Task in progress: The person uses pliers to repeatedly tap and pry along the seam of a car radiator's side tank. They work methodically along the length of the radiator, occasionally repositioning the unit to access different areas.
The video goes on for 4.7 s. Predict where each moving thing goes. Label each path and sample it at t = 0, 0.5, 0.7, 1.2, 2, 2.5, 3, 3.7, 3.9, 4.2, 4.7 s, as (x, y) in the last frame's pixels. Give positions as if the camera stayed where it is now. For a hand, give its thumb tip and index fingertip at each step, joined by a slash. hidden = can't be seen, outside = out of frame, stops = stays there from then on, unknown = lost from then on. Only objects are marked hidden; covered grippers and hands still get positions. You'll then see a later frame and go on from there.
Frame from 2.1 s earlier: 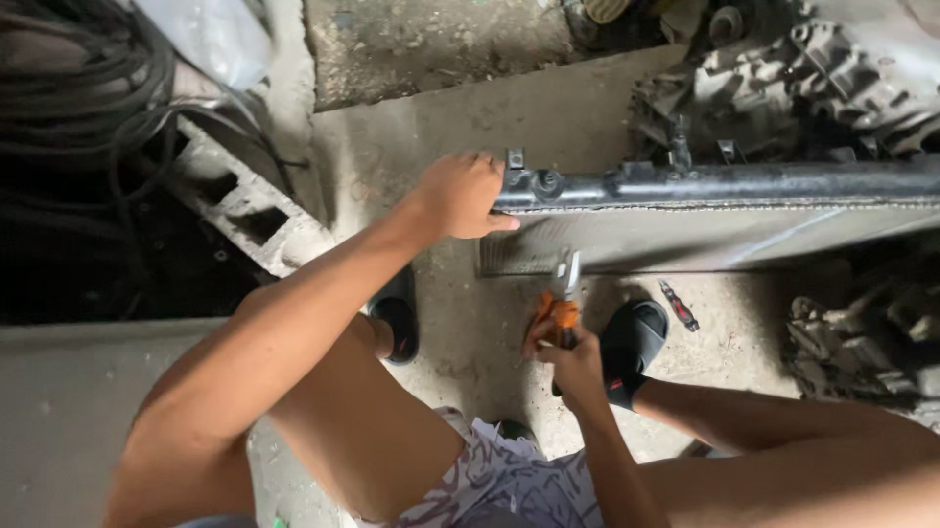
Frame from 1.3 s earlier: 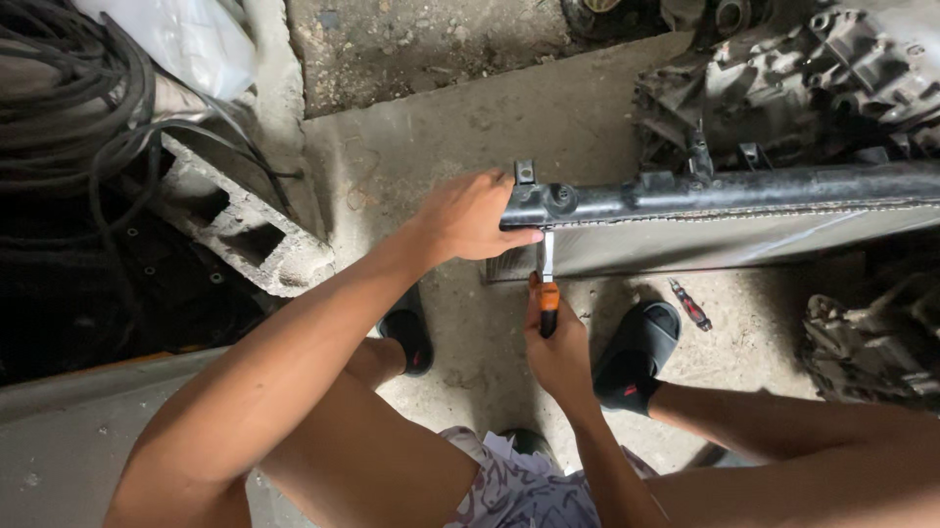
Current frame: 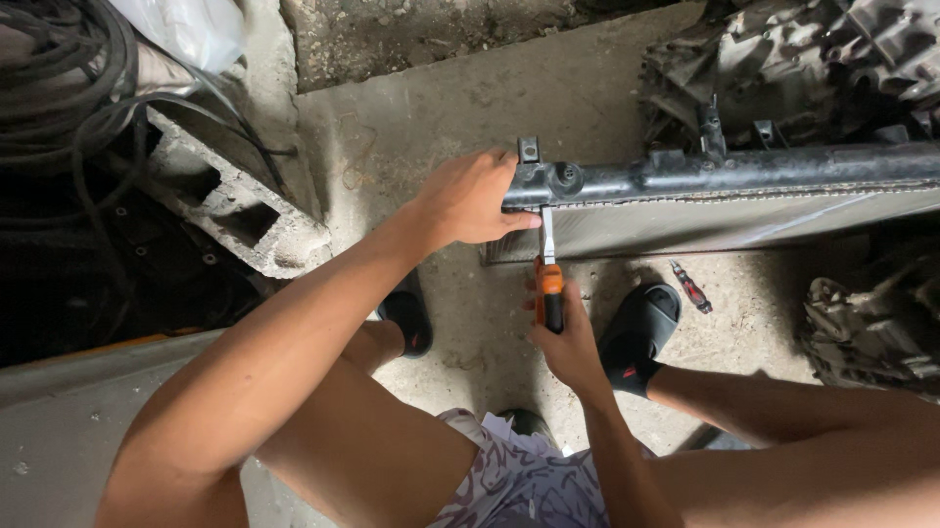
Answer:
car radiator: (711, 199) (710, 191) (708, 192) (706, 190) (699, 192) (703, 193) (704, 188) (732, 189) (731, 187) (722, 188) (711, 190)
left hand: (535, 225)/(509, 171) (521, 212)/(499, 160) (520, 211)/(497, 158) (526, 215)/(497, 157) (536, 229)/(496, 156) (542, 225)/(500, 154) (546, 222)/(500, 155) (538, 220)/(489, 156) (537, 222)/(489, 153) (535, 222)/(491, 153) (529, 223)/(488, 161)
right hand: (533, 332)/(540, 280) (531, 328)/(529, 299) (533, 336)/(529, 308) (521, 321)/(526, 288) (534, 321)/(528, 278) (527, 322)/(530, 281) (541, 326)/(535, 270) (529, 332)/(522, 282) (528, 333)/(520, 284) (528, 328)/(528, 278) (530, 320)/(531, 264)

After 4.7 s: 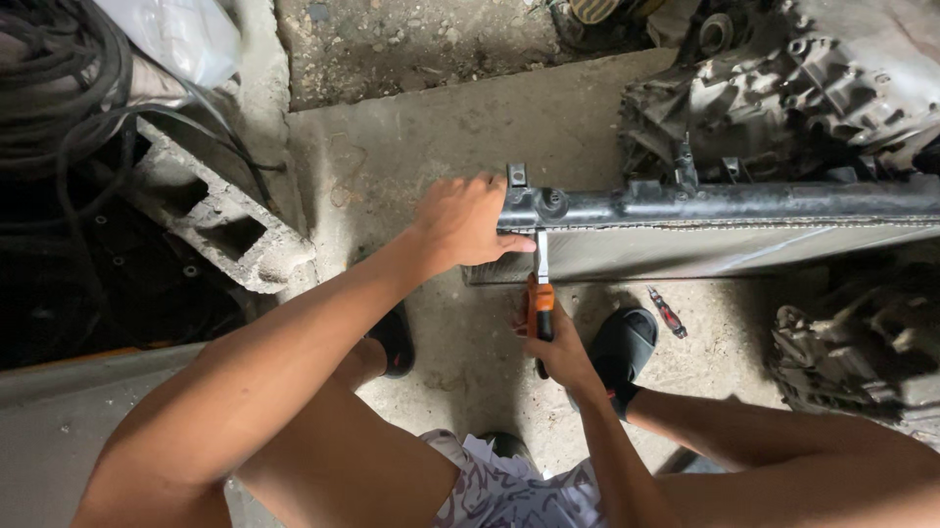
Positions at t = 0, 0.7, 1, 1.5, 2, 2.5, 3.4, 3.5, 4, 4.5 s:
orange-handled pliers: (542, 296) (538, 303) (543, 306) (544, 301) (542, 302) (545, 295) (542, 299) (540, 299) (525, 308) (529, 309)
car radiator: (699, 229) (687, 234) (690, 234) (688, 229) (684, 229) stops
left hand: (533, 254)/(495, 194) (522, 255)/(488, 197) (522, 255)/(490, 193) (516, 247)/(488, 194) (510, 241)/(474, 185) (575, 335)/(558, 341) (569, 340)/(549, 320) (568, 344)/(548, 310) (556, 356)/(527, 307) (555, 343)/(527, 306)
right hand: (528, 345)/(529, 291) (519, 352)/(518, 324) (535, 366)/(529, 344) (528, 359)/(524, 326) (525, 363)/(522, 335) (531, 370)/(528, 355) (525, 373)/(523, 363) (526, 375)/(524, 349) (516, 378)/(528, 338) (519, 388)/(521, 376)

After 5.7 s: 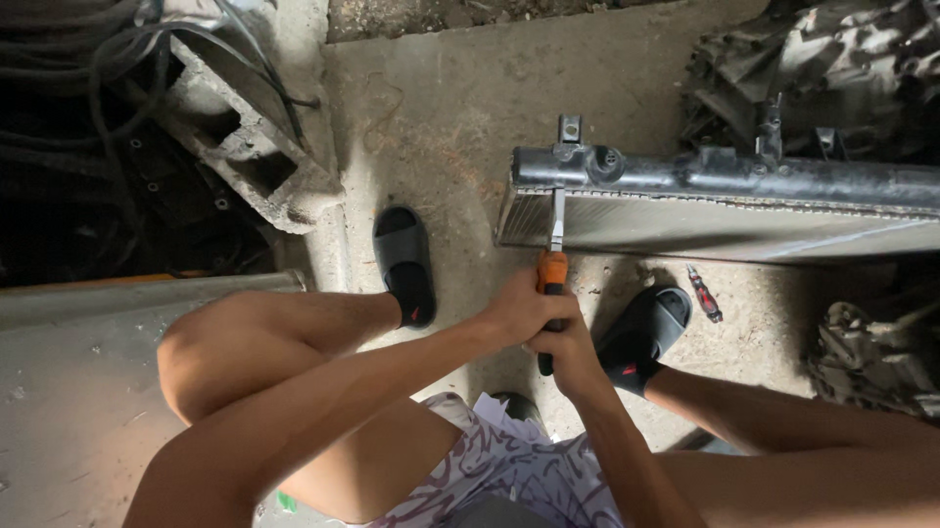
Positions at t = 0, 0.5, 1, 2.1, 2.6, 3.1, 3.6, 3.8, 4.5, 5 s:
orange-handled pliers: (554, 265) (552, 266) (600, 285) (611, 287) (609, 275) (613, 269) (612, 266) (613, 266) (602, 268) (611, 274)
car radiator: (726, 205) (726, 205) (726, 205) (775, 211) (772, 206) (768, 209) (802, 224) stops
left hand: (574, 308)/(559, 306) (576, 306)/(564, 284) (619, 323)/(599, 286) (609, 207)/(618, 148) (598, 205)/(627, 153) (595, 205)/(624, 151) (640, 283)/(585, 239) (635, 285)/(627, 289) (626, 301)/(615, 290) (627, 321)/(627, 318)
right hand: (528, 345)/(531, 307) (527, 346)/(530, 305) (574, 328)/(581, 309) (591, 337)/(586, 311) (584, 333)/(583, 289) (585, 327)/(592, 275) (585, 307)/(609, 284) (584, 316)/(610, 294) (570, 341)/(571, 333) (587, 355)/(583, 340)

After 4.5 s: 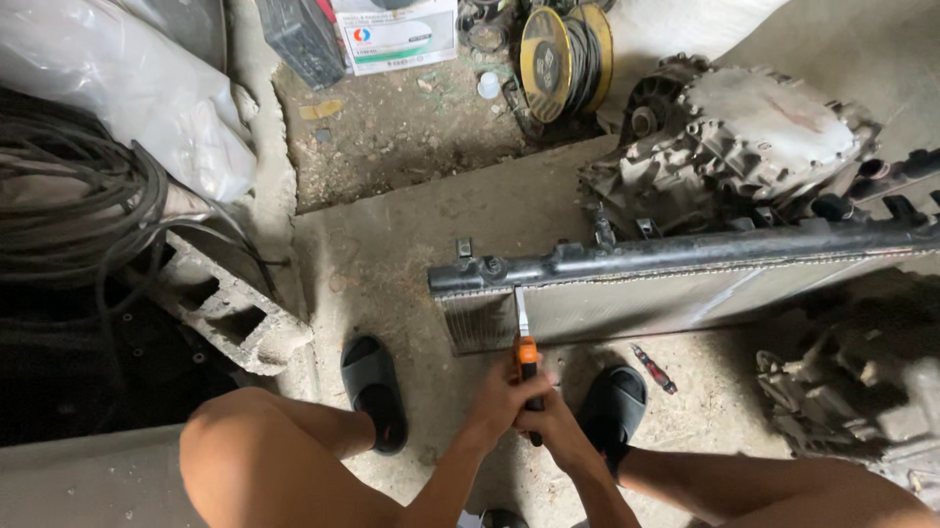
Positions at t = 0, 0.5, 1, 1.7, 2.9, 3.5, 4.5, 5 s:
orange-handled pliers: (526, 349) (533, 352) (534, 356) (542, 357) (541, 356) (543, 357) (555, 389) (553, 379)
left hand: (546, 372)/(540, 366) (554, 390)/(557, 389) (558, 393)/(542, 356) (560, 390)/(542, 361) (566, 383)/(553, 366) (563, 382)/(561, 381) (574, 424)/(571, 397) (569, 408)/(557, 373)
right hand: (514, 420)/(516, 413) (527, 428)/(524, 416) (528, 429)/(545, 383) (534, 432)/(536, 410) (535, 429)/(536, 401) (540, 432)/(534, 417) (682, 526)/(631, 474) (561, 453)/(576, 409)

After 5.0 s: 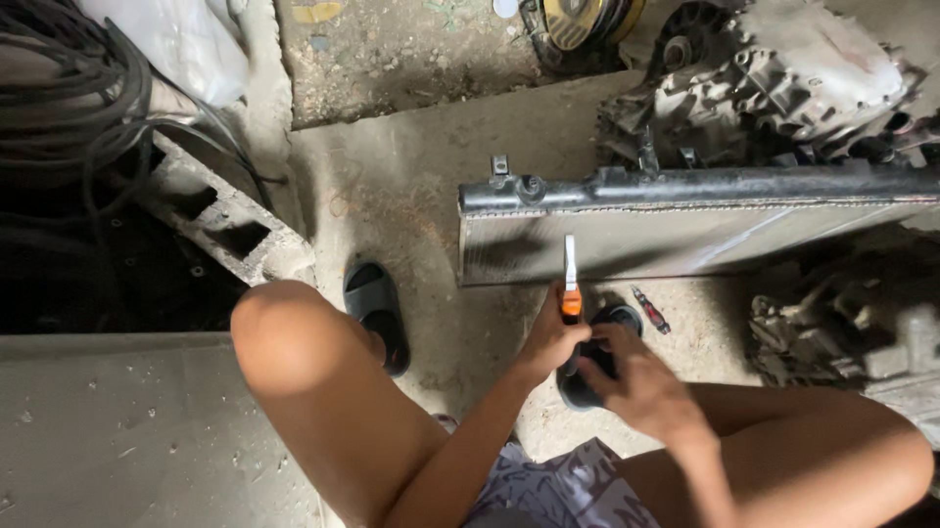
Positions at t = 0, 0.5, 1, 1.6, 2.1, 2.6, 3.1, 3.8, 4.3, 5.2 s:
orange-handled pliers: (571, 301) (576, 293) (563, 277) (560, 279) (549, 282) (567, 281) (548, 266) (563, 278) stops
left hand: (586, 329)/(576, 295) (590, 309)/(574, 286) (581, 294)/(564, 275) (576, 293)/(563, 279) (557, 249)/(550, 224) (531, 223)/(545, 180) (530, 222)/(534, 190) (532, 224)/(539, 180) (533, 222)/(544, 174) (535, 224)/(543, 173)
right hand: (582, 366)/(597, 327) (561, 342)/(559, 326) (553, 325)/(555, 310) (547, 322)/(559, 303) (545, 308)/(548, 295) (541, 274)/(548, 269) (525, 262)/(535, 271) (541, 260)/(546, 255) (544, 261)/(549, 254) (536, 261)/(537, 265)

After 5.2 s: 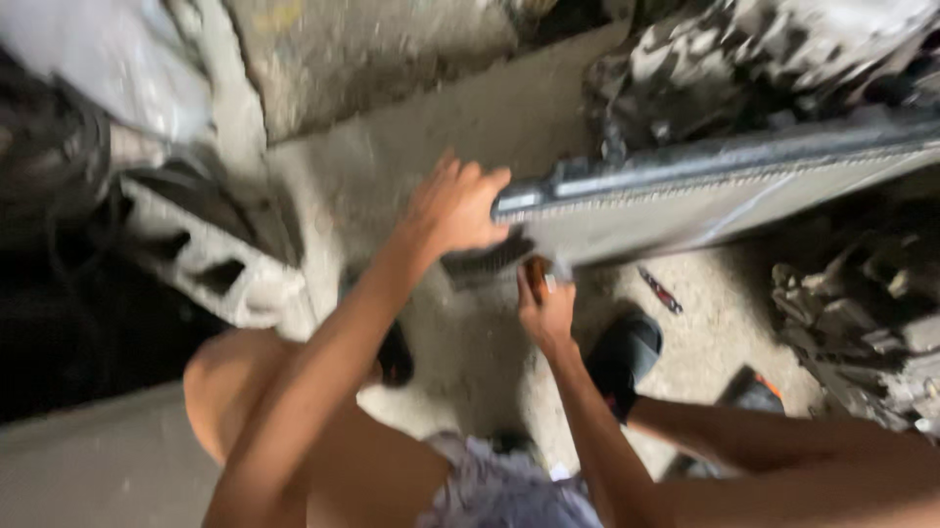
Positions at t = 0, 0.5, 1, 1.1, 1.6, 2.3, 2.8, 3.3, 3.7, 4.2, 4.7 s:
orange-handled pliers: (545, 277) (532, 300) (541, 279) (540, 275) (539, 273) (543, 270) (548, 273) (551, 277) (571, 289) (562, 287) (551, 279)
left hand: (504, 230)/(506, 172) (499, 220)/(503, 179) (500, 219)/(505, 172) (499, 220)/(504, 167) (495, 220)/(504, 162) (563, 267)/(548, 301) (574, 299)/(572, 305) (576, 306)/(566, 297) (592, 316)/(575, 289) (497, 234)/(512, 164) (489, 228)/(496, 182)
right hand: (518, 265)/(520, 268) (523, 330)/(523, 321) (527, 316)/(527, 305) (526, 313)/(527, 300) (524, 315)/(524, 289) (539, 339)/(538, 305) (545, 350)/(546, 339) (550, 355)/(561, 309) (564, 347)/(563, 321) (540, 298)/(532, 291) (535, 282)/(528, 270)

